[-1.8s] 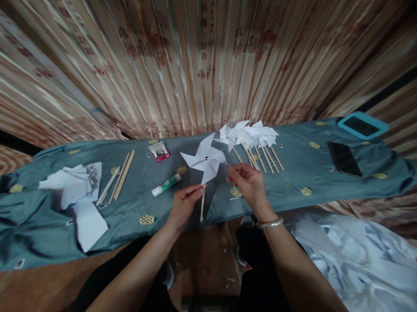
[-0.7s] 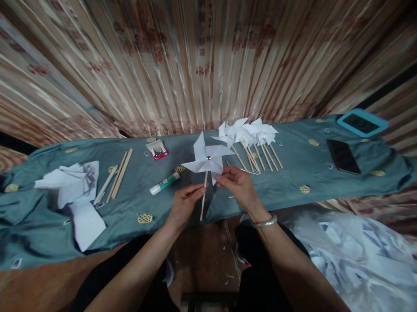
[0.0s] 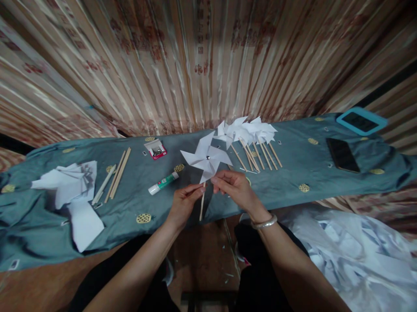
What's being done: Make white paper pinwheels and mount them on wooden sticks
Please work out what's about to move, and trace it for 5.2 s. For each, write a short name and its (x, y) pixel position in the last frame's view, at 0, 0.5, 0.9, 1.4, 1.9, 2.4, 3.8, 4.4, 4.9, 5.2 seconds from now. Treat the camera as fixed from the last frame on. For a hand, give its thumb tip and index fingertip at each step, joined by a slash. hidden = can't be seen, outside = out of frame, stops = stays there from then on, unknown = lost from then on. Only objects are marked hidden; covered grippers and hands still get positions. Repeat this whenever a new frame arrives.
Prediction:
white paper pinwheel on a wooden stick: (207, 161) (214, 165) (212, 164) (207, 161) (208, 162) (213, 165) (210, 162) (215, 163) (218, 167) (214, 170)
left hand: (209, 188)/(207, 186) (213, 192)/(211, 189) (211, 191)/(209, 188) (209, 188)/(207, 186) (210, 189)/(208, 186) (211, 192)/(210, 188) (212, 189)/(210, 186) (213, 191)/(212, 188) (217, 194)/(215, 191) (218, 195)/(215, 189)
right hand: (212, 178)/(215, 186) (232, 163)/(235, 161) (229, 165)/(232, 168) (218, 173)/(220, 177) (209, 179)/(212, 185) (236, 162)/(237, 163) (217, 177)/(220, 184) (229, 166)/(226, 173) (226, 168)/(228, 178) (222, 172)/(222, 177)

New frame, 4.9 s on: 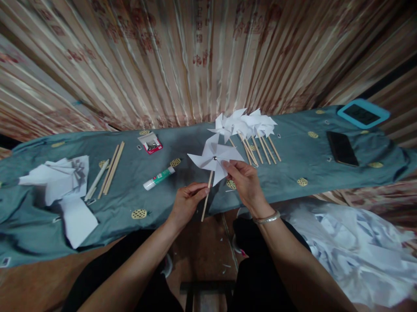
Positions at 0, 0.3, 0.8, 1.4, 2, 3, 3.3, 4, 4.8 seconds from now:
white paper pinwheel on a wooden stick: (214, 161) (211, 165) (205, 171) (201, 176) (204, 176) (210, 178) (210, 178) (206, 176) (203, 176)
left hand: (213, 189)/(212, 186) (214, 190)/(211, 184) (202, 177)/(205, 179) (203, 175)/(202, 177) (206, 176)/(205, 179) (213, 177)/(211, 181) (214, 177)/(211, 181) (211, 176)/(209, 178) (208, 176)/(206, 177)
right hand: (222, 163)/(225, 172) (219, 166)/(219, 171) (211, 172)/(214, 179) (205, 177)/(206, 177) (216, 180)/(210, 178) (217, 181)/(214, 181) (216, 180)/(211, 179) (214, 178)/(212, 167) (211, 177)/(215, 179)

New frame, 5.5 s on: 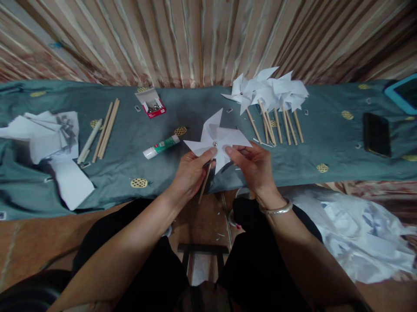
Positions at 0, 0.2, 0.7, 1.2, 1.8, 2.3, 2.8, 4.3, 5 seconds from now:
white paper pinwheel on a wooden stick: (214, 146) (212, 144) (203, 137) (206, 132) (219, 125) (217, 118) (227, 122) (230, 125) (227, 123)
left hand: (222, 148)/(217, 149) (221, 145)/(215, 146) (210, 136)/(204, 137) (216, 145)/(212, 149) (219, 157)/(217, 157) (221, 152)/(216, 152) (229, 154)/(223, 155) stops
right hand: (223, 149)/(226, 150) (223, 149)/(226, 149) (197, 180)/(199, 183) (202, 175)/(201, 177) (207, 168)/(209, 172) (221, 159)/(218, 164) (251, 130)/(244, 139) (261, 129)/(254, 137) (239, 143)/(234, 150)

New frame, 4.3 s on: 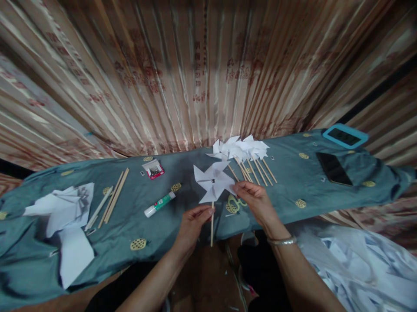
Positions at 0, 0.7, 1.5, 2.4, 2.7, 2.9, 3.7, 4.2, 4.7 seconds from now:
white paper pinwheel on a wooden stick: (213, 184) (210, 182) (214, 183) (211, 183) (208, 183) (207, 184) (198, 173) (206, 163) (220, 152)
left hand: (217, 209)/(215, 208) (216, 208)/(214, 207) (220, 212)/(216, 208) (216, 212)/(213, 209) (214, 212)/(211, 209) (213, 212)/(211, 209) (207, 202)/(205, 198) (210, 193)/(207, 189) (213, 204)/(212, 199)
right hand: (232, 187)/(232, 190) (220, 198)/(220, 202) (224, 193)/(225, 200) (225, 187)/(224, 189) (220, 192)/(220, 195) (218, 193)/(219, 197) (208, 206)/(209, 209) (215, 201)/(213, 206) (232, 174)/(231, 178)

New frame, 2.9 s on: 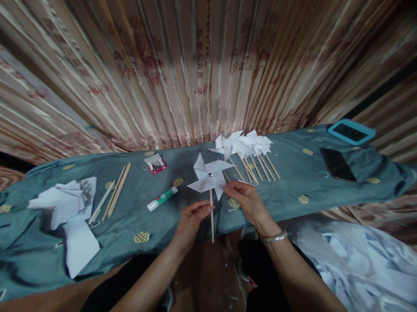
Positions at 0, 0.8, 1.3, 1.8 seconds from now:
white paper pinwheel on a wooden stick: (210, 179) (201, 168) (208, 158) (223, 147)
left hand: (216, 207)/(213, 203) (211, 197)/(208, 193) (214, 188)/(210, 183) (216, 199)/(215, 194)
right hand: (221, 188)/(222, 192) (211, 201)/(211, 204) (217, 196)/(216, 201) (234, 170)/(233, 173)

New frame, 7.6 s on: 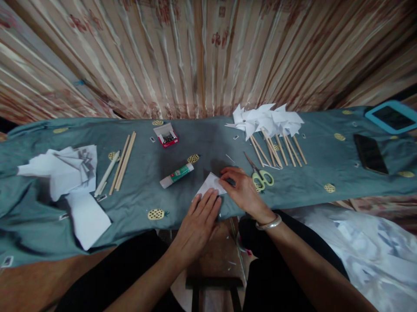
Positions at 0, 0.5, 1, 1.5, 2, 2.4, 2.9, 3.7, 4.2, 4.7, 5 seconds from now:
square sheet of white paper: (211, 186) (210, 186) (210, 186) (210, 186) (210, 185) (213, 185) (214, 186) (218, 187) (225, 186) (224, 193) (222, 198)
left hand: (215, 220)/(221, 200) (216, 220)/(221, 199) (216, 220)/(221, 198) (218, 219)/(222, 199) (218, 219)/(222, 200) (214, 217)/(221, 199) (205, 219)/(213, 200) (206, 204)/(206, 182) (224, 198)/(230, 198) (209, 199)/(221, 197) (213, 207)/(221, 203)
right hand: (221, 180)/(220, 182) (223, 180)/(220, 182) (223, 179)/(220, 182) (224, 178)/(220, 182) (224, 178)/(220, 181) (220, 187)/(223, 173) (235, 189)/(230, 173) (229, 184)/(228, 181) (238, 190)/(229, 191) (245, 197)/(232, 193) (242, 205)/(232, 197)

